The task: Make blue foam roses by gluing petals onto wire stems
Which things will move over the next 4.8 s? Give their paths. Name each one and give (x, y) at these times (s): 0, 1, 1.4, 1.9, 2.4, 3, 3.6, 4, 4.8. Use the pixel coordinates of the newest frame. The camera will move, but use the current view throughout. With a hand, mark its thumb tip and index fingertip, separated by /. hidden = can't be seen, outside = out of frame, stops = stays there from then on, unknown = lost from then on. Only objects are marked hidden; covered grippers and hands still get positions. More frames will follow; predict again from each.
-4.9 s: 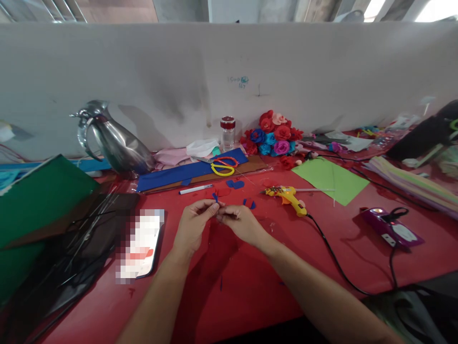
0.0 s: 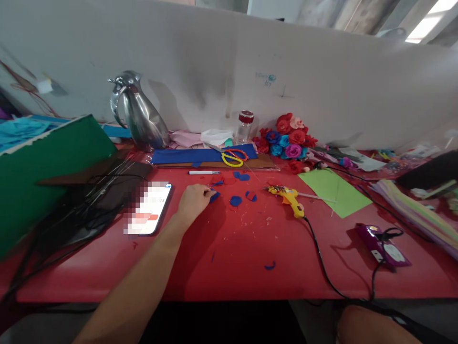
wire stem with blue foam bud: hidden (207, 174) (211, 172) (192, 168) (190, 166) (208, 171) (208, 170) (208, 170) (224, 191)
blue foam petal: (244, 177) (244, 177) (244, 177) (244, 177) (240, 175) (226, 182) (229, 187) (227, 188) (224, 216)
left hand: (212, 192)/(212, 196) (210, 178)/(217, 182) (219, 177)/(220, 188) (199, 166)/(203, 177) (201, 167)/(204, 179) (224, 185)/(221, 186) (227, 188)/(221, 189) (225, 188)/(223, 189) (222, 212)/(224, 213)

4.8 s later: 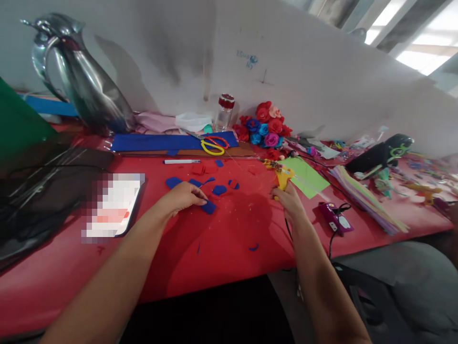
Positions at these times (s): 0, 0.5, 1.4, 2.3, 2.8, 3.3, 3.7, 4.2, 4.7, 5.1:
wire stem with blue foam bud: (206, 182) (207, 182) (209, 183) (211, 185) (212, 185) (209, 182) (209, 176) (200, 162) (209, 167) (215, 172)
blue foam petal: (208, 206) (205, 212) (202, 212) (203, 210) (204, 210) (203, 206) (207, 194) (219, 172) (233, 162) (236, 161)
yellow hot glue gun: (267, 187) (265, 191) (238, 212) (241, 207) (245, 207) (268, 178) stops
left hand: (206, 203)/(207, 203) (206, 206)/(205, 202) (206, 207)/(205, 204) (203, 210)/(206, 205) (202, 210)/(206, 205) (202, 206)/(204, 201) (204, 199)/(205, 191) (201, 173)/(203, 179) (214, 173)/(212, 187) (216, 179)/(214, 191)

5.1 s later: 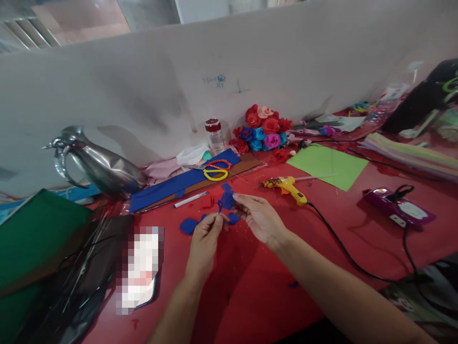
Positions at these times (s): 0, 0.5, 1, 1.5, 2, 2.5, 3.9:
blue foam petal: (228, 200) (225, 202) (224, 203) (223, 203) (223, 203) stops
right hand: (233, 195)/(233, 198) (231, 197)/(232, 200) (230, 199)/(228, 208) (229, 199)/(228, 213) (229, 199)/(228, 214) (231, 207)/(226, 203) (221, 215)/(221, 215)

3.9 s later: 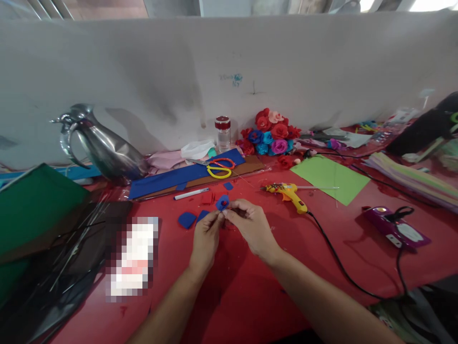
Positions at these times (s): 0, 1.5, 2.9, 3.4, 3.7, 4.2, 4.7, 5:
wire stem with blue foam bud: (223, 207) (219, 206) (218, 209) (216, 210) (216, 211) (217, 211) (217, 213) (215, 214)
blue foam petal: (223, 203) (216, 201) (216, 203) (212, 203) (213, 204) (214, 206) (214, 208) (214, 210)
left hand: (227, 211)/(229, 223) (226, 212)/(229, 223) (222, 213)/(220, 208) (221, 213)/(217, 210) stops

